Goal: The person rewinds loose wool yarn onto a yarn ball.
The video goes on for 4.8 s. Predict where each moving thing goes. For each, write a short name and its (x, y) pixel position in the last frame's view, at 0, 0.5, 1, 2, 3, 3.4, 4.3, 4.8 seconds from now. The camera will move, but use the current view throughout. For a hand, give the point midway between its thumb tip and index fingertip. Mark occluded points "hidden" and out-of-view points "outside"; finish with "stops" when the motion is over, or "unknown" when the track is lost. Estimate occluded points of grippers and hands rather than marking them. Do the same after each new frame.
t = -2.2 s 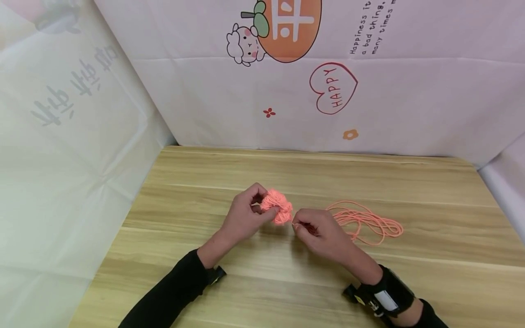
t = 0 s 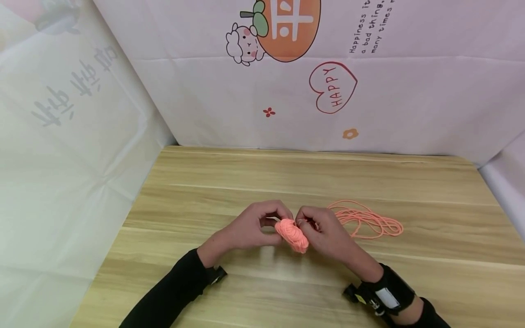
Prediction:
coral yarn ball: (292, 235) (287, 220) (280, 205) (279, 208) (286, 235) (290, 250) (292, 261) (290, 231)
left hand: (292, 233) (287, 219) (280, 206) (276, 210) (287, 232) (292, 245) (292, 256) (285, 231)

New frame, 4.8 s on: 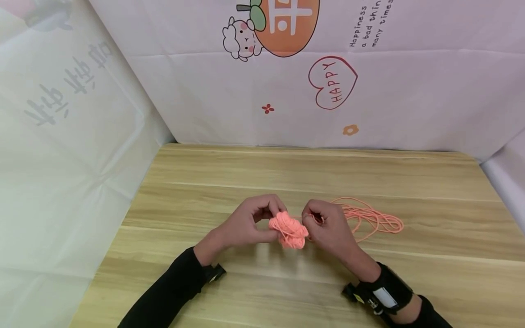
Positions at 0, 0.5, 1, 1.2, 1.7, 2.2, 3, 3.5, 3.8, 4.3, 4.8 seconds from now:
coral yarn ball: (289, 230) (281, 204) (282, 205) (284, 208) (289, 212) (291, 215) (284, 208) (279, 203) (278, 210) (286, 235) (297, 257)
left hand: (284, 230) (278, 207) (278, 208) (281, 210) (288, 212) (292, 217) (284, 208) (278, 204) (280, 209) (291, 234) (297, 252)
right hand: (311, 218) (307, 226) (296, 223) (293, 211) (296, 210) (295, 214) (292, 220) (299, 226) (304, 231) (304, 229) (303, 224)

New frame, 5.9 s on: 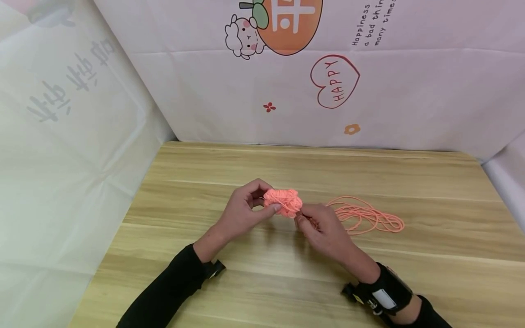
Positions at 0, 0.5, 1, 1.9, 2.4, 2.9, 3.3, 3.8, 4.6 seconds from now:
coral yarn ball: (283, 202) (280, 200) (284, 221) (295, 240) (294, 230) (284, 204) (279, 198) (282, 213) (291, 247)
left hand: (282, 203) (279, 203) (288, 220) (296, 238) (292, 229) (283, 205) (279, 202) (282, 214) (290, 242)

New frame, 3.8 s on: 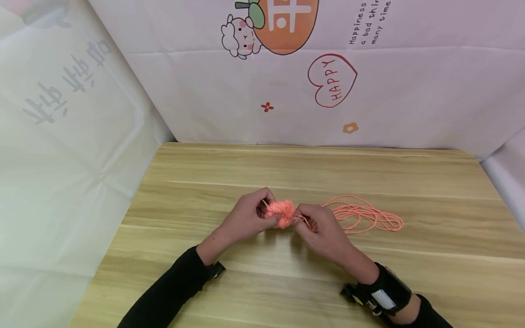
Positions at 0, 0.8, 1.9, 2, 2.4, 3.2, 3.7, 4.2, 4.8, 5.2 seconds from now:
coral yarn ball: (281, 213) (290, 247) (288, 250) (287, 248) (280, 222) (273, 191) (278, 202) (286, 230) (292, 240) (291, 230)
left hand: (281, 214) (289, 243) (287, 245) (285, 242) (278, 219) (271, 193) (277, 204) (288, 226) (291, 235) (289, 228)
right hand: (301, 223) (301, 224) (301, 222) (302, 224) (297, 229) (301, 242) (304, 234) (303, 224) (303, 221) (299, 224)

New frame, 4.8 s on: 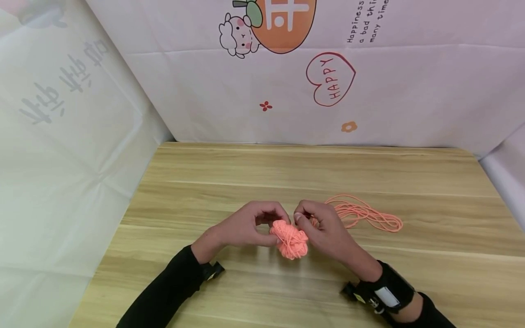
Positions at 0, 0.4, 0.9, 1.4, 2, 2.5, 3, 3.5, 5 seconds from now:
coral yarn ball: (290, 240) (289, 230) (284, 209) (278, 195) (282, 207) (290, 227) (287, 231) (283, 209) (284, 219)
left hand: (289, 234) (287, 227) (283, 212) (276, 203) (281, 212) (290, 224) (291, 227) (286, 209) (287, 222)
right hand: (301, 220) (297, 223) (292, 222) (292, 230) (299, 225) (306, 217) (304, 218) stops

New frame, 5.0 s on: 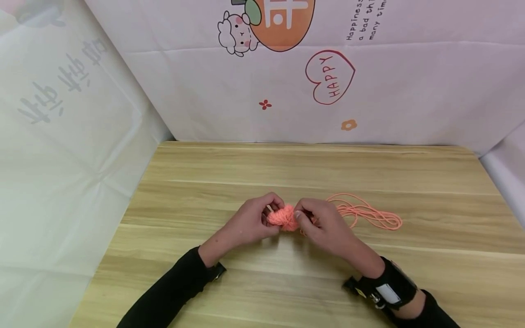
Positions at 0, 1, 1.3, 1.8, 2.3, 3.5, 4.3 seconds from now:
coral yarn ball: (283, 218) (285, 216) (281, 207) (277, 198) (279, 202) (285, 225) (286, 219)
left hand: (286, 221) (289, 216) (288, 210) (282, 203) (282, 207) (296, 231) (294, 222)
right hand: (300, 218) (302, 217) (298, 220) (295, 227) (295, 229) (300, 216) (301, 213)

